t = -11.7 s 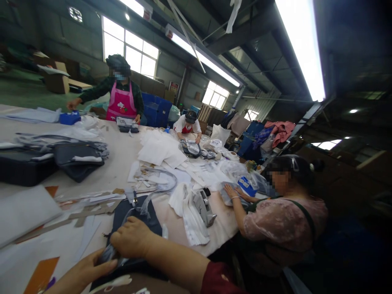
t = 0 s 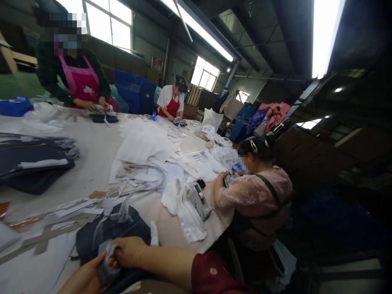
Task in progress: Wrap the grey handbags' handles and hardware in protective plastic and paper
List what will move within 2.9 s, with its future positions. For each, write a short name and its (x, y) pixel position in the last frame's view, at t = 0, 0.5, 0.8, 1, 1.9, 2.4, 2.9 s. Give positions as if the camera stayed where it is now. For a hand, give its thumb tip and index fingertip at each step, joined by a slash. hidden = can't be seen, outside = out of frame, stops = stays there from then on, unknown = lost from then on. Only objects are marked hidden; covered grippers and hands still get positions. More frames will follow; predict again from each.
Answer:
coiled grey bag strap in clear plastic: (108, 261) (108, 259) (107, 262) (104, 265) (110, 261) (103, 263) (95, 264)
white protective wrapping strip: hidden hidden hidden hidden hidden (116, 272) (108, 269)
left hand: (113, 251)/(114, 253) (114, 253)/(118, 247) (112, 259)/(117, 250) (110, 258)/(110, 257) (107, 253)/(109, 255) unknown
right hand: (110, 258)/(109, 253) (110, 267)/(111, 256) (109, 272)/(113, 253) (108, 265)/(110, 258) (120, 257)/(119, 247) (137, 246)/(134, 251) (113, 261)/(118, 256)

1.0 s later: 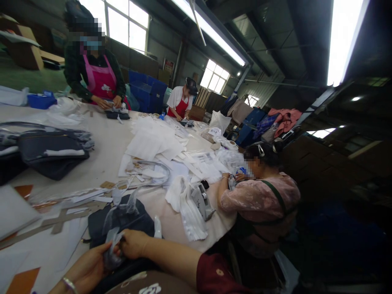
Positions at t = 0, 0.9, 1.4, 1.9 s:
coiled grey bag strap in clear plastic: (113, 249) (118, 247) (112, 247) (105, 247)
white protective wrapping strip: hidden hidden (122, 258) (115, 253)
right hand: (116, 250)/(118, 244) (127, 244)/(126, 235) (143, 236)/(140, 240) (120, 247)/(124, 244)

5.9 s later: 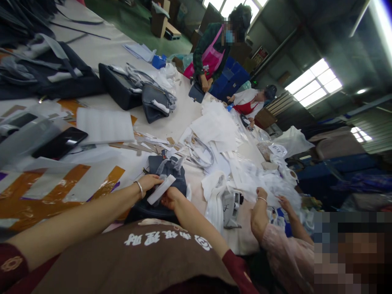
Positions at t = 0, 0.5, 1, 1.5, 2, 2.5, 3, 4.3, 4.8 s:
coiled grey bag strap in clear plastic: (161, 181) (161, 182) (161, 179) (163, 177) (162, 173) (168, 173) (182, 166) (181, 170) (180, 170)
white protective wrapping strip: (161, 189) (162, 189) (157, 191) (164, 179) (165, 202) (160, 185) (169, 169) (175, 177) (179, 177)
left hand: (166, 182)/(162, 182) (166, 178)/(162, 179) (154, 183)/(152, 185) (163, 193)/(158, 200) (159, 209)/(152, 217) (157, 190)/(158, 197) (167, 165)/(165, 170) (179, 176)/(177, 178) (181, 173)/(176, 176)
right hand: (165, 184)/(162, 185) (162, 184)/(161, 185) (161, 184)/(159, 182) (167, 177)/(165, 176) (168, 174)/(169, 173) (173, 172)/(173, 171) (224, 188)/(217, 187) (181, 169)/(178, 169) (262, 213)/(273, 219)

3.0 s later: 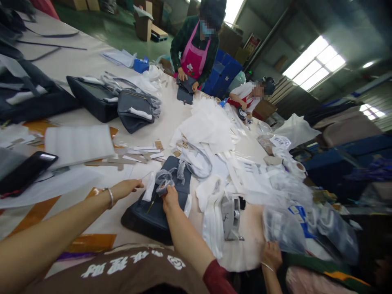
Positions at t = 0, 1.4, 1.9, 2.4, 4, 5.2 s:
coiled grey bag strap in clear plastic: (164, 181) (167, 184) (166, 183) (165, 185) (163, 189) (155, 195)
white protective wrapping strip: (149, 186) (160, 193) (162, 194) (158, 197) (156, 194) (160, 196)
left hand: (145, 183)/(145, 188) (164, 192)/(161, 194) (165, 189)/(160, 192) (162, 189)/(158, 191) (159, 193)/(159, 193) (155, 204)/(156, 202)
right hand: (214, 203)/(206, 201) (167, 182)/(164, 182) (263, 227)/(277, 235) (183, 196)/(180, 194) (155, 197)/(154, 195) (163, 192)/(157, 194)

